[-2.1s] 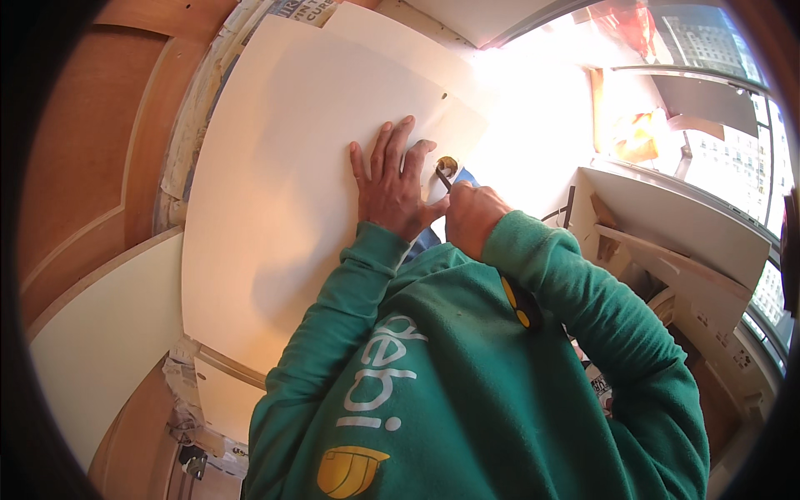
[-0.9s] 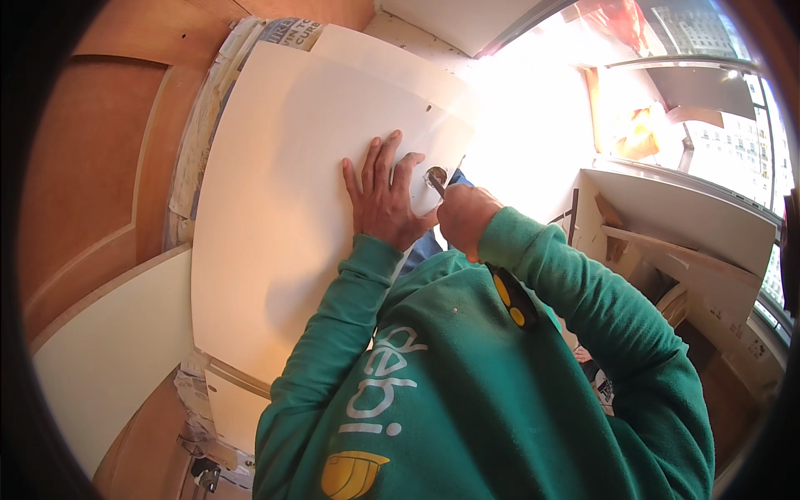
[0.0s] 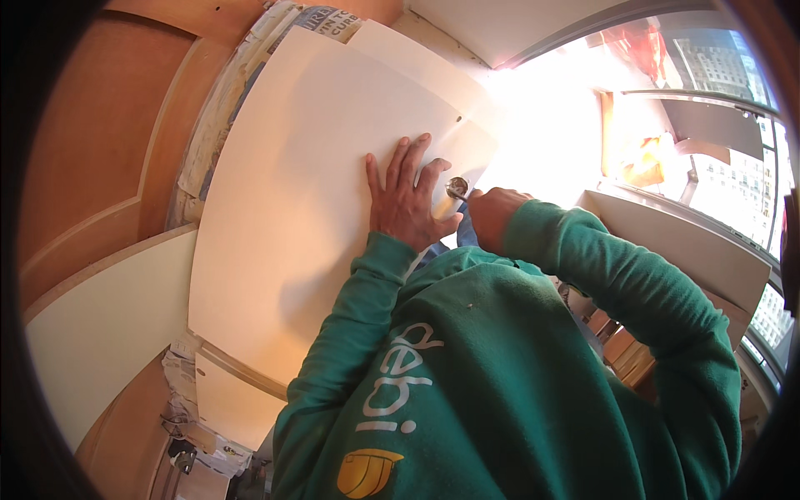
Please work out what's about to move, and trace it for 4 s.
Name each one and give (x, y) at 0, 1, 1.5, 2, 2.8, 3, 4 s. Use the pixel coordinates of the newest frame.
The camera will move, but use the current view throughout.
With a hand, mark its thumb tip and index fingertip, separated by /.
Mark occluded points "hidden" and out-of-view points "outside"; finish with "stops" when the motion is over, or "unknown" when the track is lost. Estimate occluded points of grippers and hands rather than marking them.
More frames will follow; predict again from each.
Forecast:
chisel with black and yellow handle: (498, 217) (504, 241) (493, 231) (509, 220) (541, 193) (564, 143) (553, 96)
left hand: (458, 210)/(441, 165) (453, 211)/(441, 166) (451, 211)/(441, 163) (457, 212)/(441, 165) (453, 205)/(440, 195) (449, 193)/(442, 192) (448, 186)/(436, 192)
right hand: (486, 228)/(492, 220) (479, 226)/(487, 225) (482, 233)/(488, 222) (496, 222)/(497, 208) (514, 199)/(519, 187) (545, 151)/(551, 142) (545, 105)/(540, 97)

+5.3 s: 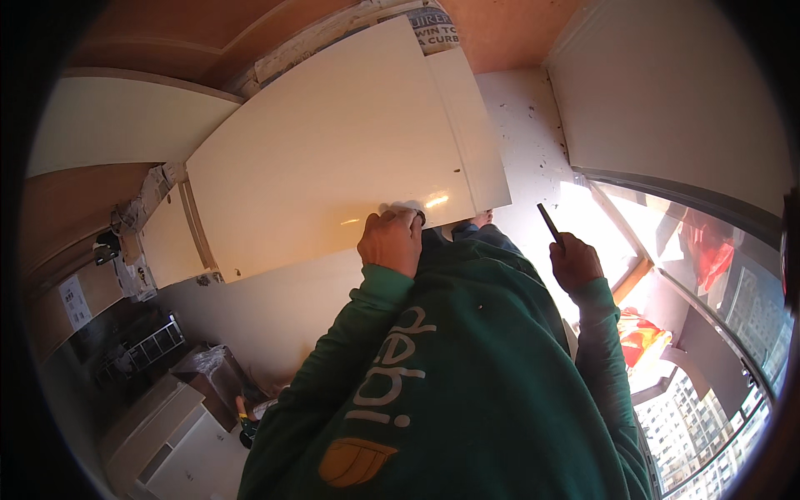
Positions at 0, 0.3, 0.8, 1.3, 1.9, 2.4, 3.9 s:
left hand: (418, 220)/(411, 217) (427, 214)/(416, 217) (422, 208)/(414, 194) (414, 227)/(412, 217) (406, 218)/(402, 216) (400, 214)/(395, 212) (404, 218)/(403, 216)

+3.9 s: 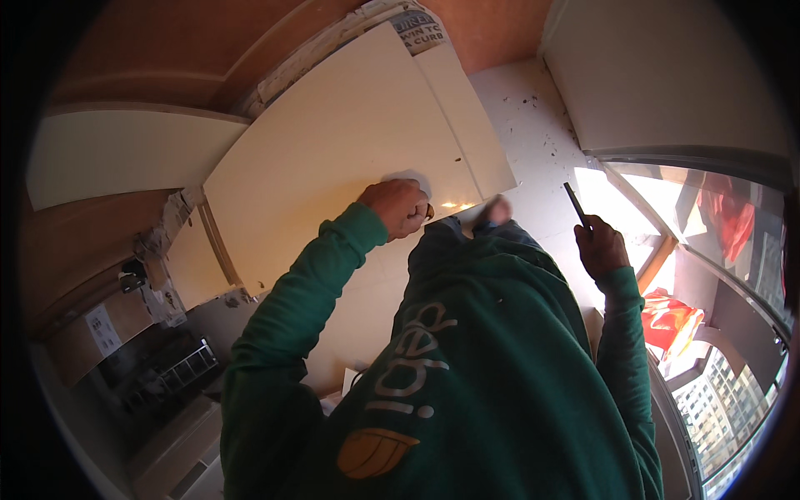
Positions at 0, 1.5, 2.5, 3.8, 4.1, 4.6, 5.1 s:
chisel with black and yellow handle: (592, 236) (590, 244) (593, 251) (600, 246) (608, 236) (525, 232) (510, 167)
left hand: (415, 216)/(414, 214) (423, 219)/(417, 221) (419, 225)/(421, 215) (548, 243)/(545, 186) (461, 213)/(463, 197) (425, 231)/(406, 171) (387, 224)/(378, 211)
right hand: (579, 230)/(584, 227) (577, 235)/(584, 235) (580, 241)/(586, 239) (591, 236)/(593, 237) (602, 223)/(599, 224) (512, 230)/(503, 211) (476, 181)/(477, 173)

